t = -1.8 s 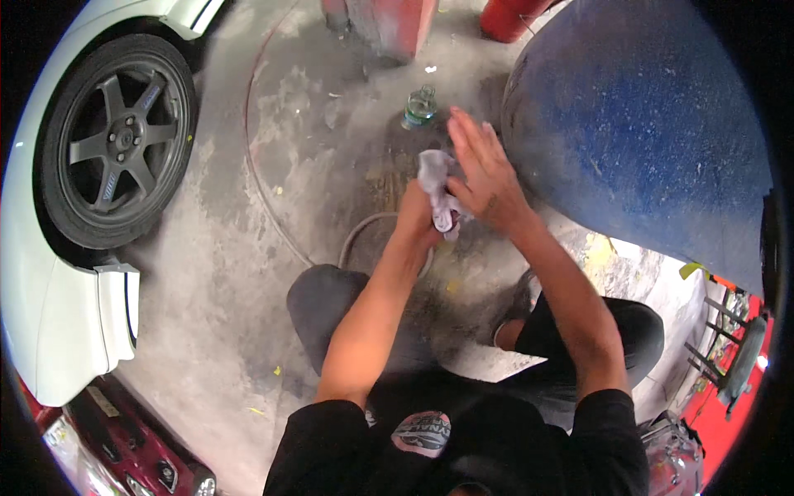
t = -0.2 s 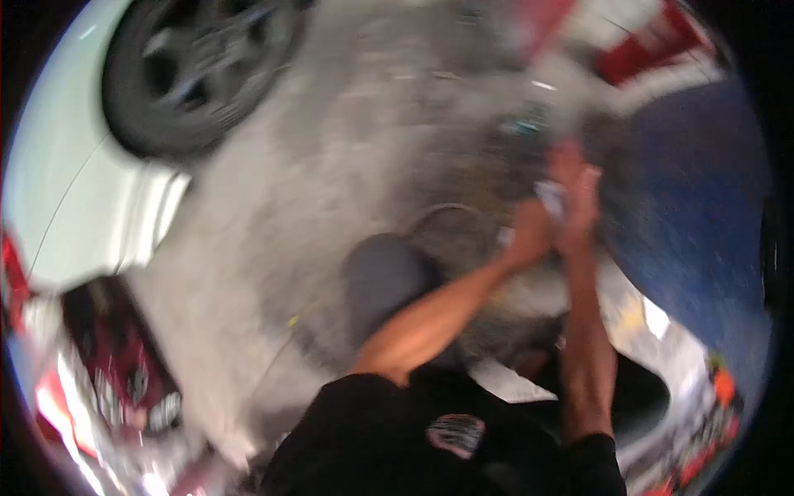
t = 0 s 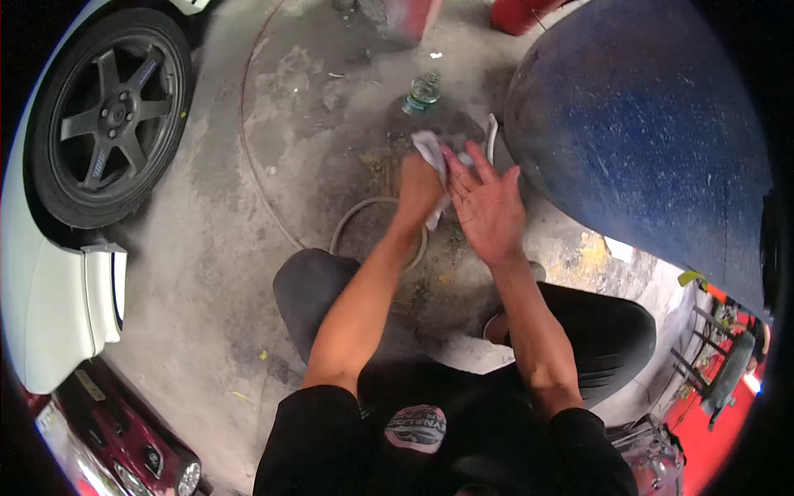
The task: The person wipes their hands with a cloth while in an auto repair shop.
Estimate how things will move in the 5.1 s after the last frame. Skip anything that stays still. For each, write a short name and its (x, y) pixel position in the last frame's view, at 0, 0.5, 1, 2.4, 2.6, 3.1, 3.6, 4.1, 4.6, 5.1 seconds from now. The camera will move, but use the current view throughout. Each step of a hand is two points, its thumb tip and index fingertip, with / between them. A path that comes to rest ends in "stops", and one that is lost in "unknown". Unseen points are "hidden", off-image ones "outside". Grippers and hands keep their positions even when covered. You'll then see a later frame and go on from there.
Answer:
white cloth rag: (433, 159) (451, 163) (467, 165) (420, 156) (407, 156) (502, 148) (514, 144) (509, 153) (493, 148) hidden
left hand: (448, 156)/(444, 158) (451, 151)/(454, 167) (473, 162)/(472, 160) (414, 135)/(432, 134) (404, 134)/(426, 135) (414, 141)/(459, 137) (412, 143)/(460, 142) (401, 138)/(432, 130) (425, 181)/(437, 101) unknown
right hand: (526, 159)/(474, 136) (458, 180)/(456, 142) (478, 192)/(474, 162) (442, 189)/(433, 158) (436, 216)/(425, 184) (502, 136)/(498, 124) (513, 125)/(497, 121) (514, 127)/(497, 124) (518, 118)/(488, 111) unknown

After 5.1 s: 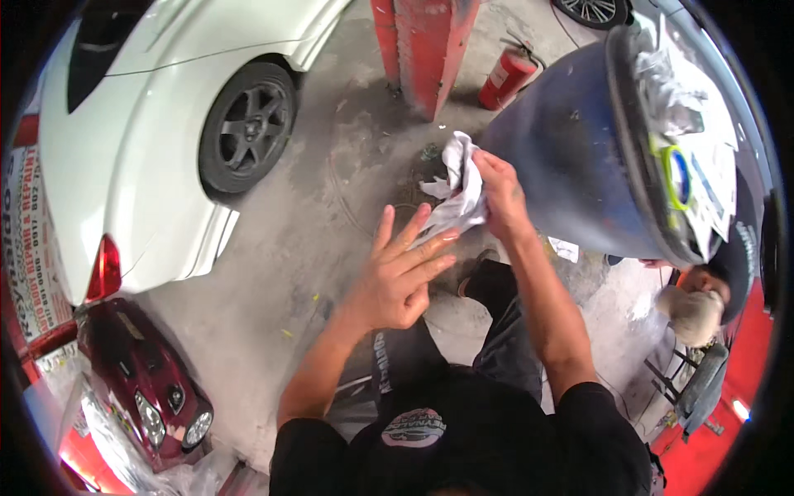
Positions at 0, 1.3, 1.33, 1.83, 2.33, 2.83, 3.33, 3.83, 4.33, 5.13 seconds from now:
white cloth rag: (459, 188) (459, 314) (456, 324) (389, 327) (390, 336) (368, 389) (337, 361) (351, 353) (418, 405) (432, 433)
left hand: (415, 278)/(449, 254) (359, 343)/(394, 314) (355, 340)/(389, 308) (338, 330)/(361, 305) (315, 364)/(323, 347) (343, 382)/(344, 369) (353, 353)/(296, 298) (360, 366)/(319, 347) (388, 360)/(352, 399) (429, 398)/(308, 303)
right hand: (460, 160)/(445, 166) (432, 280)/(414, 268) (439, 301)/(420, 277) (394, 300)/(378, 283) (362, 298)/(336, 284) (338, 366)/(324, 355) (328, 361)/(321, 330) (334, 323)/(329, 290) (406, 372)/(379, 366) (432, 408)/(399, 386)

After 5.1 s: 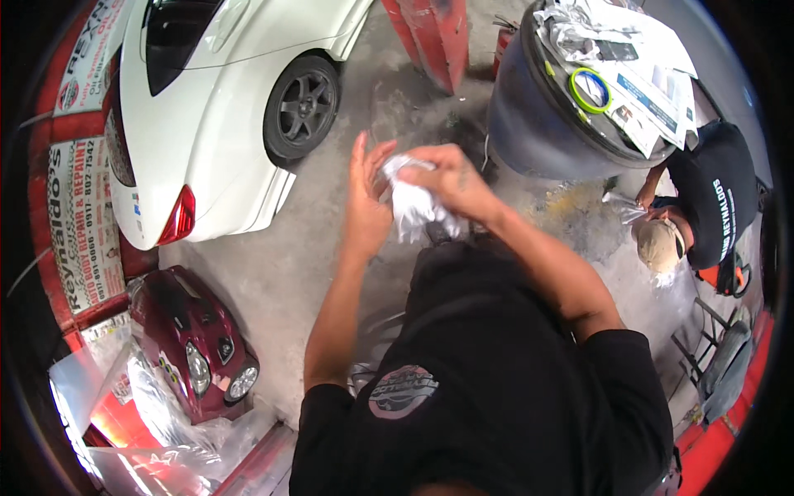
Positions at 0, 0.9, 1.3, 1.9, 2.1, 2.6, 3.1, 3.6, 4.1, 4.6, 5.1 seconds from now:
white cloth rag: (413, 201) (418, 215) (402, 214) (384, 151) (423, 164) (483, 195) (526, 213) (572, 203) (601, 205) (678, 188) (710, 158)
left hand: (411, 181)/(358, 128) (392, 201)/(383, 197) (385, 190)/(382, 194) (368, 176)/(382, 157) (381, 158)/(400, 152) (466, 176)/(475, 179) (523, 204)/(526, 211) (570, 200)/(574, 199) (601, 189)/(604, 190) (626, 186)/(627, 180) (543, 182)/(553, 189)
right hand: (407, 170)/(395, 171) (407, 203)/(394, 192) (394, 175)/(385, 179) (391, 136)/(387, 126) (388, 181)/(390, 154) (455, 210)/(462, 187) (519, 222)/(521, 216) (570, 216)/(571, 205) (600, 219)/(609, 199) (698, 197)/(697, 182) (730, 159)/(731, 147)

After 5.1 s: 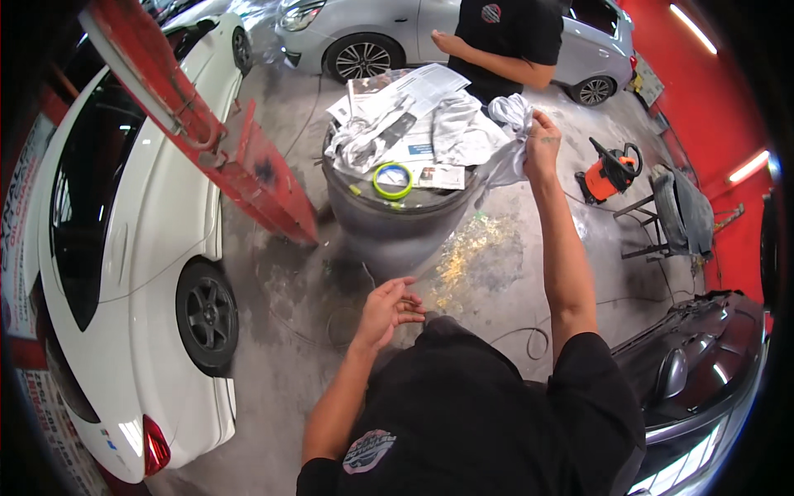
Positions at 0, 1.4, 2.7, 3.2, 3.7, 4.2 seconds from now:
white cloth rag: (510, 136) (377, 244) (292, 452) outside outside outside
left hand: (401, 281)/(414, 277) (387, 256)/(397, 244) (285, 447)/(281, 435) outside outside outside
right hand: (524, 117)/(519, 107) (383, 236)/(374, 235) (316, 440)/(304, 449) outside outside outside

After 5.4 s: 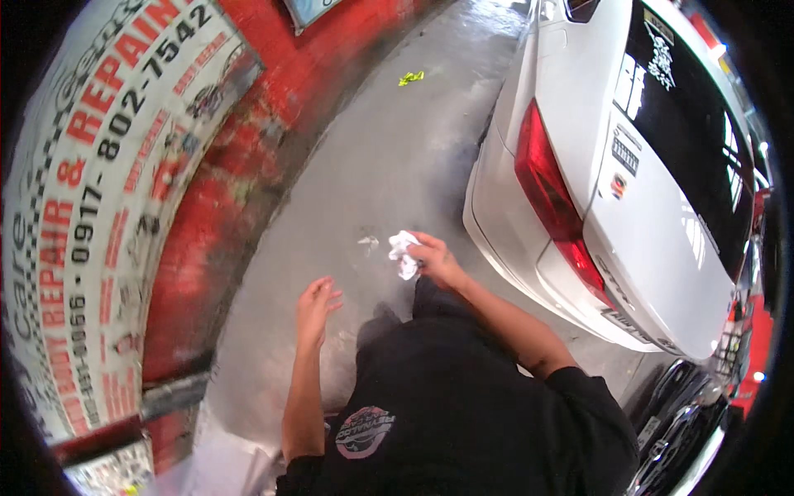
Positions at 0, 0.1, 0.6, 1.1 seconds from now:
white cloth rag: (404, 253) (407, 210) (410, 106) (432, 90)
left hand: (324, 280)/(329, 275) (316, 227)/(320, 225) (313, 123)/(312, 127) (380, 55)/(378, 56)
right hand: (409, 246)/(399, 237) (415, 200)/(404, 193) (416, 98)/(412, 99) (436, 88)/(439, 93)

